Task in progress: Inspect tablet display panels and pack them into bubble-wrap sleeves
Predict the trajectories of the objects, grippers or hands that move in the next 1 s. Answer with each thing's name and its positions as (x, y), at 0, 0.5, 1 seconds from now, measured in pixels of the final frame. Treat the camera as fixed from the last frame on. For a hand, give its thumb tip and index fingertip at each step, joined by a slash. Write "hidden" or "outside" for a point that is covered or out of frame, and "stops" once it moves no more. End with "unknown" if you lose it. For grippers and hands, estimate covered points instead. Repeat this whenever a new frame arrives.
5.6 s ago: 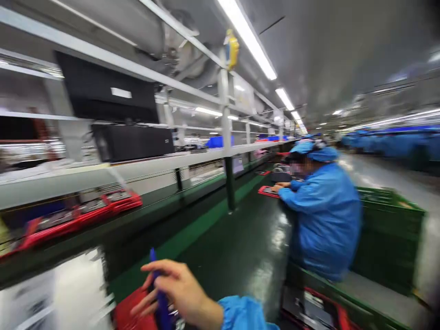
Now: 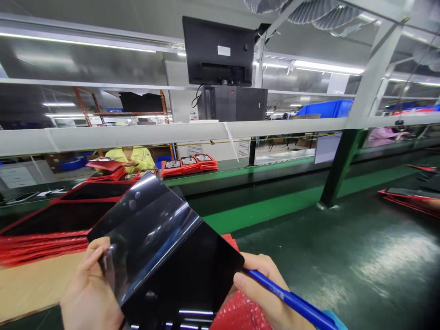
blue pen: (289, 299) (291, 287) (283, 276)
right hand: (238, 275)/(225, 263) (234, 263)/(235, 306) (232, 270)/(253, 301)

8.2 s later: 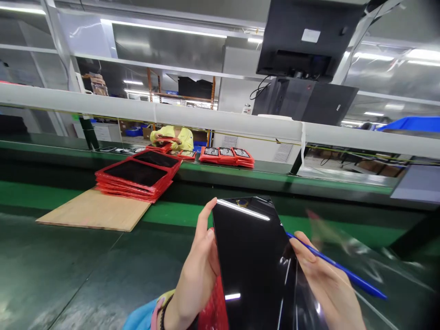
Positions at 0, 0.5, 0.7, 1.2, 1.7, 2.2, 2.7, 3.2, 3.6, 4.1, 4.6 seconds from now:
blue pen: (335, 265) (330, 263) (328, 270) (333, 216) (324, 167) (317, 165) (319, 164) (320, 159) (316, 163) (326, 163) (336, 251)
tablet display panel with clear film: (258, 270) (262, 282) (266, 288) (246, 281) (255, 278) stops
left hand: (213, 223)/(211, 199) (217, 217)/(216, 197) (217, 215)/(219, 198) (227, 232)/(216, 217) (245, 230)/(235, 211) (294, 160)/(292, 163) (294, 162)/(292, 162) (295, 163)/(290, 160) (294, 161)/(288, 160) (288, 186)/(287, 187) outside
right hand: (302, 259)/(300, 238) (293, 248)/(299, 240) (285, 245)/(295, 233) (315, 197)/(314, 195) (305, 153)/(299, 152) (292, 154)/(286, 152) (298, 154)/(292, 152) (298, 150)/(292, 150) (296, 153)/(291, 152) (301, 155)/(300, 152) (307, 235)/(308, 229)

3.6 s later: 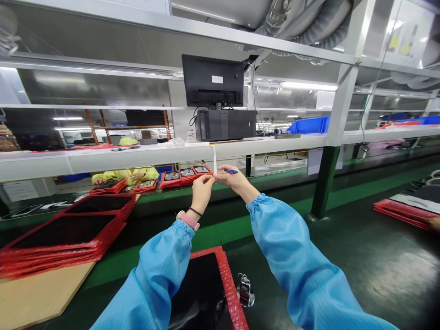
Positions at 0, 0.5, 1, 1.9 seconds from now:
blue pen: (230, 171) (234, 170) (260, 234) hidden
left hand: (215, 174)/(213, 173) (215, 195)/(216, 196) outside outside
right hand: (214, 167)/(213, 167) (217, 168)/(217, 166) (241, 229)/(241, 225) unknown

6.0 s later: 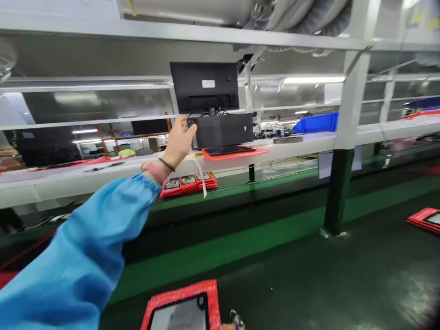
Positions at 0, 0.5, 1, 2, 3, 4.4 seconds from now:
tablet display panel: (179, 317) (179, 317) (179, 317) outside (136, 313) (140, 312)

